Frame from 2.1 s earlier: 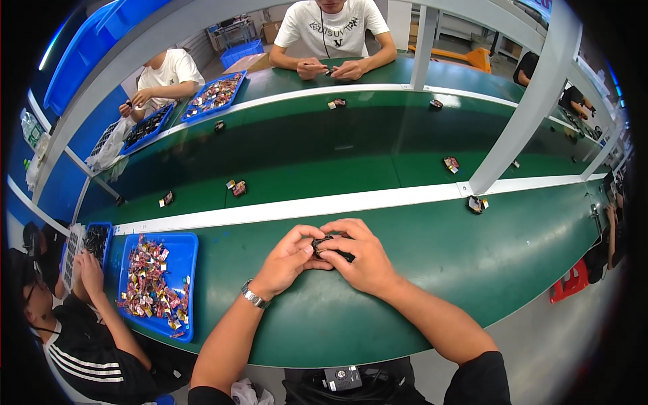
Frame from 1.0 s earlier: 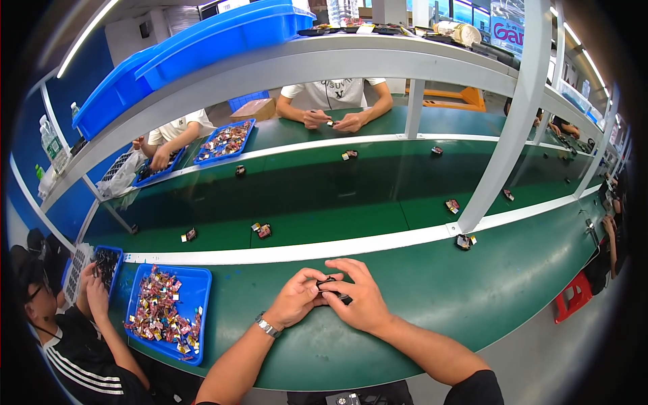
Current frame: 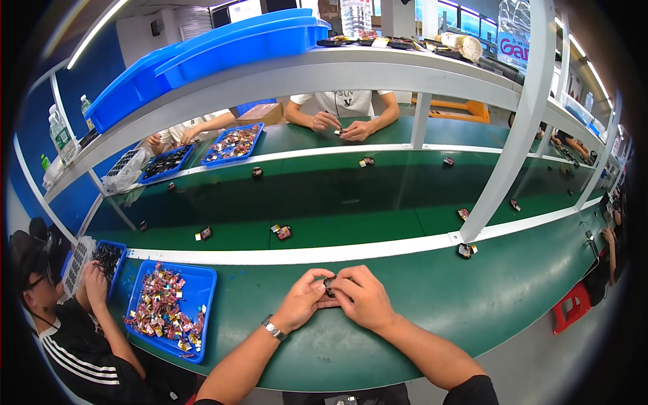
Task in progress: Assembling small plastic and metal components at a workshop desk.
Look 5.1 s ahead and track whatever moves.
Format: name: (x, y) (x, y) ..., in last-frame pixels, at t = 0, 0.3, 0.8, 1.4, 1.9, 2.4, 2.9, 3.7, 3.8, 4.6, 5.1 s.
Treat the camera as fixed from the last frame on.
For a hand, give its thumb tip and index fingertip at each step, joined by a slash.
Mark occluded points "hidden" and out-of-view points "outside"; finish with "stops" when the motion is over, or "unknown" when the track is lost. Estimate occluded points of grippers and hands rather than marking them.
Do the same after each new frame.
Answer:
small black plastic housing with circuit board and battery: (332, 288) (331, 287) (332, 288) (332, 289) (331, 289) (334, 284) (375, 224) (407, 220) stops
small black plastic housing with circuit board and battery: (283, 233) (283, 233) (283, 233) (283, 233) (283, 233) (283, 233) (283, 233) (315, 290) (313, 288) (314, 273) (323, 276)
left hand: (324, 285)/(331, 275) (325, 285)/(332, 275) (326, 285)/(334, 276) (326, 286)/(333, 278) (326, 285)/(333, 277) (326, 283)/(332, 273) (312, 269)/(318, 265) (319, 278)/(332, 280) (320, 280)/(332, 280) (326, 291)/(333, 271) (326, 294)/(335, 278)
right hand: (339, 294)/(335, 286) (338, 293)/(334, 286) (340, 292)/(335, 284) (340, 295)/(334, 285) (340, 294)/(335, 283) (331, 296)/(332, 279) (369, 229)/(378, 214) (343, 298)/(339, 266) (343, 298)/(337, 268) (342, 296)/(341, 288) (337, 298)/(336, 291)

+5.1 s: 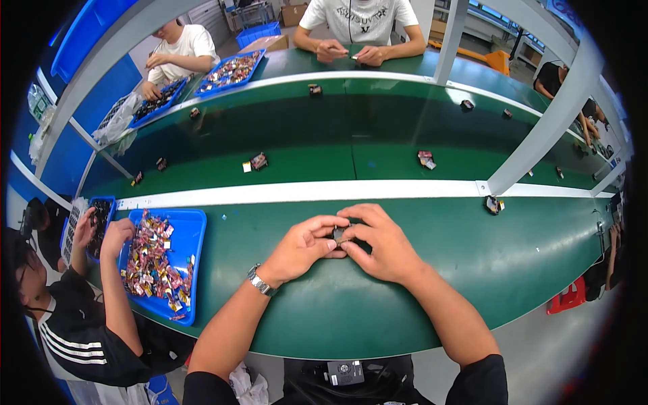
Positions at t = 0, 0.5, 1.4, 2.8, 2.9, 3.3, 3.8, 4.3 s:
small black plastic housing with circuit board and battery: (344, 236) (352, 239) (354, 241) (340, 243) (339, 243) (336, 248) (347, 249) (359, 244)
right hand: (347, 247)/(346, 239) (344, 244)/(342, 235) (341, 245)/(337, 234) (348, 239)/(343, 231) (348, 239)/(343, 231) (347, 238)/(343, 231) (345, 234)/(346, 222) (346, 236)/(347, 229)

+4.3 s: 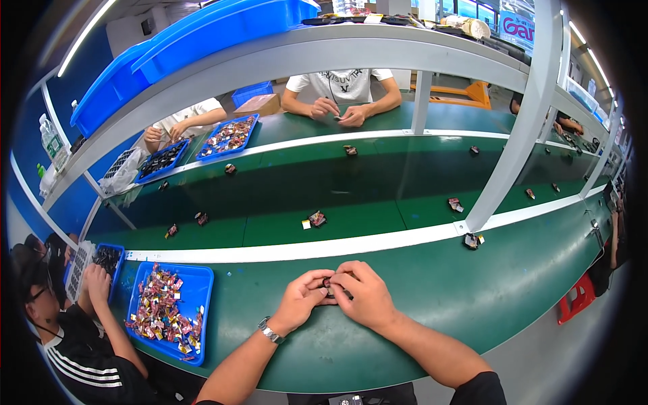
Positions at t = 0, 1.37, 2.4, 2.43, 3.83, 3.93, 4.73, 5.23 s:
small black plastic housing with circuit board and battery: (332, 287) (340, 282) (381, 212) stops
small black plastic housing with circuit board and battery: (317, 219) (317, 219) (361, 213) (360, 212) (332, 290) (334, 289) stops
left hand: (326, 289)/(333, 273) (324, 285)/(329, 267) (317, 277)/(322, 269) (316, 276)/(321, 268) (327, 289)/(334, 278) stops
right hand: (337, 286)/(337, 280) (340, 280)/(343, 276) (354, 223)/(363, 203) (354, 224)/(364, 205) (339, 297)/(338, 290) stops

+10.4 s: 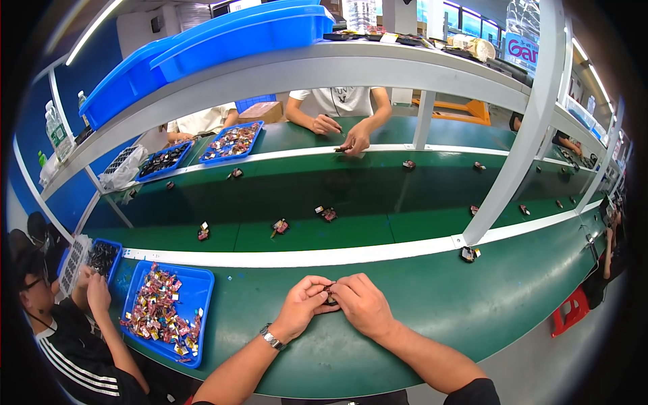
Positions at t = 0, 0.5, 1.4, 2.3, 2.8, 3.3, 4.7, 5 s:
small black plastic housing with circuit board and battery: (333, 295) (337, 299) (396, 223) (402, 222) stops
small black plastic housing with circuit board and battery: (328, 215) (328, 215) (328, 215) (322, 307) (324, 298) (331, 296) (337, 294) (337, 294)
right hand: (342, 297)/(335, 288) (338, 293)/(338, 286) (398, 217)/(405, 214) (341, 312)/(325, 275) (345, 306)/(343, 300) (340, 306)/(338, 300) (335, 304)/(331, 295) (334, 305)/(331, 295)

